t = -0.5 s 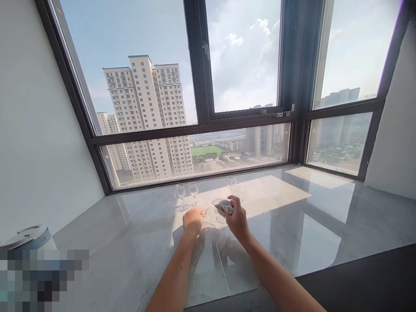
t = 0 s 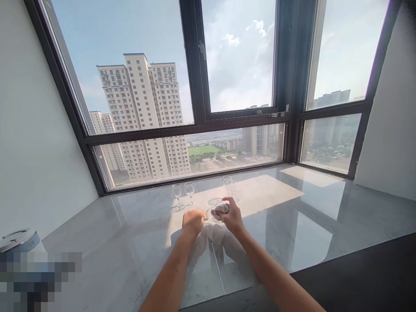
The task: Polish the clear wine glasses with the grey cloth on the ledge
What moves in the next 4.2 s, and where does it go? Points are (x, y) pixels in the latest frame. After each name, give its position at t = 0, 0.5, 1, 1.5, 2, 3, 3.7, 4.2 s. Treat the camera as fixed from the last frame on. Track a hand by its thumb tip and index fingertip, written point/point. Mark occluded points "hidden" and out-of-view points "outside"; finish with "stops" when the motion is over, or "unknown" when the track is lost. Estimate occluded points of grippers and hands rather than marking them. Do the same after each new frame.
grey cloth: (220, 210) (224, 204) (221, 206) (218, 207) (258, 184) (252, 189) stops
clear wine glass: (211, 214) (206, 208) (202, 202) (188, 202) (200, 204) (219, 186) stops
left hand: (205, 217)/(204, 223) (203, 215)/(203, 219) (210, 205)/(214, 209) (195, 202)/(194, 201) (208, 206)/(205, 206) (222, 196)/(217, 190) (192, 201)/(187, 196) (201, 200)/(202, 203)
right hand: (218, 211)/(222, 202) (221, 203)/(227, 197) (221, 204)/(225, 199) (217, 209)/(221, 201) (259, 182)/(262, 177) (256, 192)/(255, 183) stops

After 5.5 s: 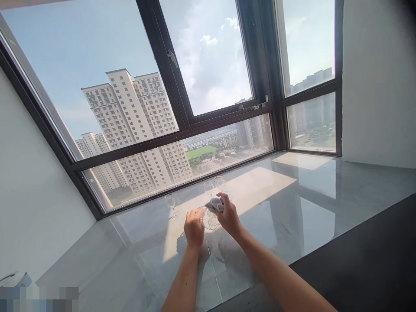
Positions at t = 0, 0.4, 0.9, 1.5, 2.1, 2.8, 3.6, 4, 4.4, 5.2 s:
grey cloth: (215, 205) (211, 210) (214, 207) (219, 202) (209, 213) (215, 206) (247, 188) stops
clear wine glass: (202, 213) (199, 207) (201, 214) (201, 211) (184, 216) (198, 209) (209, 204) (212, 197) stops
clear wine glass: (171, 205) (171, 205) (171, 205) (171, 205) (171, 205) (171, 205) (171, 205) (171, 205) (171, 205) (184, 203)
left hand: (202, 214)/(204, 209) (196, 216)/(195, 212) (195, 216)/(196, 211) (202, 212)/(203, 212) (196, 211)/(197, 210) (213, 216)/(216, 214) (217, 217)/(216, 215) (218, 206)/(215, 201) (216, 207)/(214, 203) unknown
right hand: (218, 208)/(216, 198) (211, 213)/(211, 202) (216, 210)/(214, 199) (216, 202)/(222, 194) (209, 214)/(210, 203) (219, 207)/(218, 199) (247, 187)/(249, 182) stops

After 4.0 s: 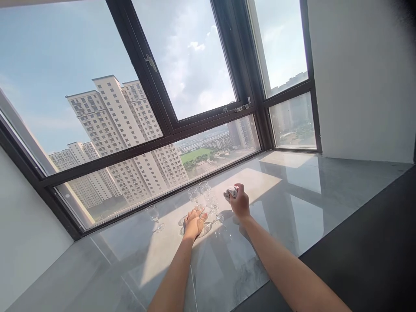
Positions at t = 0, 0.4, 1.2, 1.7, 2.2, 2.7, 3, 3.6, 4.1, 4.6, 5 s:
grey cloth: (231, 193) (231, 194) (232, 194) (231, 195) (214, 205) (184, 220) (193, 214) (185, 224) (196, 212) (195, 215) (193, 224)
clear wine glass: (154, 217) (154, 217) (166, 215) (175, 214) (186, 224) (179, 227) (186, 225) (184, 227) stops
right hand: (232, 192)/(233, 186) (232, 193)/(233, 187) (232, 193)/(234, 187) (232, 193)/(235, 188) (218, 208)/(214, 202) (190, 220)/(183, 212) (193, 212)/(195, 205) (190, 224)/(186, 213) (197, 210)/(198, 201) (199, 215)/(195, 205) (192, 228)/(193, 215)

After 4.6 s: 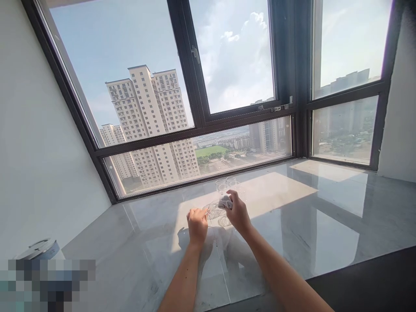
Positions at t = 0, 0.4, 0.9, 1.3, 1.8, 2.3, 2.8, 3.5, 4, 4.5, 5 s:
grey cloth: (226, 203) (223, 210) (224, 210) (230, 201) (215, 212) (218, 210) (231, 205) (258, 186) stops
clear wine glass: (213, 211) (211, 211) (212, 212) (202, 202) (189, 207) (195, 206) (190, 210) (223, 207) (224, 199) stops
left hand: (205, 214)/(210, 212) (203, 216)/(210, 216) (203, 216)/(208, 217) (206, 209)/(208, 211) (199, 204)/(206, 205) (210, 208)/(213, 211) (203, 207)/(207, 208) (232, 218)/(230, 218) (233, 215)/(227, 209) (231, 218)/(228, 213) (229, 216)/(227, 212)
right hand: (230, 204)/(227, 194) (222, 213)/(223, 203) (226, 212)/(224, 201) (227, 199)/(232, 193) (213, 216)/(216, 206) (219, 207)/(221, 201) (238, 209)/(235, 200) (258, 184)/(261, 180) (256, 187)/(258, 182) stops

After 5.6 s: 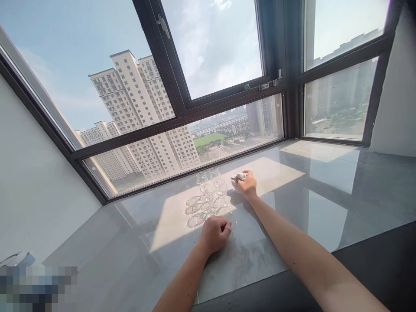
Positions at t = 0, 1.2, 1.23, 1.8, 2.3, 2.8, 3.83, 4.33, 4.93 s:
grey cloth: (239, 179) (239, 182) (239, 182) (240, 178) (233, 171) (218, 185) (183, 219) (182, 228) (184, 232)
clear wine glass: (204, 189) (204, 189) (204, 189) (204, 189) (204, 189) (204, 189) (204, 189) (201, 190) (160, 202)
clear wine glass: (207, 196) (207, 196) (207, 196) (207, 198) (164, 200) (160, 200) (149, 198) stops
left hand: (230, 224)/(221, 233) (218, 213)/(220, 214) (217, 212)/(219, 212) (223, 223)/(221, 215) (177, 218)/(176, 212) (172, 212)/(171, 208) (185, 213)/(189, 213) (181, 215)/(168, 221) (171, 219)/(172, 216)
right hand: (240, 180)/(243, 174) (241, 181)/(244, 175) (241, 181)/(244, 175) (240, 179)/(244, 170) (233, 171)/(237, 163) (219, 185)/(222, 176) (180, 217)/(169, 208) (178, 227)/(166, 216) (180, 229)/(168, 221)

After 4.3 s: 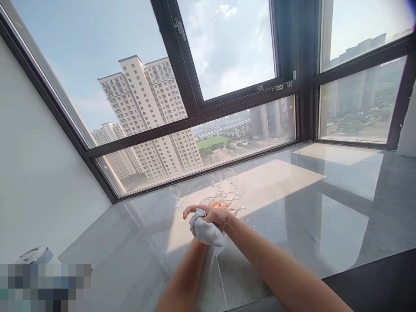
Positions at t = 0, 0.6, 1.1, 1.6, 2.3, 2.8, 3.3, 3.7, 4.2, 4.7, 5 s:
grey cloth: (205, 229) (207, 233) (207, 233) (205, 240) (208, 244) (206, 248) (208, 252) (209, 252) (208, 253) (207, 258) (208, 252)
clear wine glass: (217, 183) (217, 183) (217, 183) (217, 183) (182, 215) (169, 212) (172, 211) stops
clear wine glass: (218, 191) (173, 202) (175, 200) stops
clear wine glass: (237, 192) (237, 192) (237, 192) (237, 192) (237, 192) (237, 192) (237, 192) (239, 193) (191, 195) (193, 192) (193, 192)
left hand: (199, 216)/(185, 221) (185, 220)/(185, 217) (184, 220)/(183, 214) (198, 236)/(189, 236) (185, 232)/(182, 231) (182, 237)/(179, 229) (247, 227)/(246, 210) (253, 225)/(253, 209) (189, 238)/(184, 248) (196, 218)/(190, 216) (245, 213)/(243, 197)
right hand: (201, 227)/(186, 215) (203, 229)/(188, 221) (202, 231)/(187, 223) (202, 236)/(184, 230) (206, 243)/(183, 237) (201, 248)/(182, 244) (200, 251)/(182, 247) (209, 251)/(183, 247) (206, 253)/(179, 250) (207, 258)/(179, 255) (207, 250)/(181, 246)

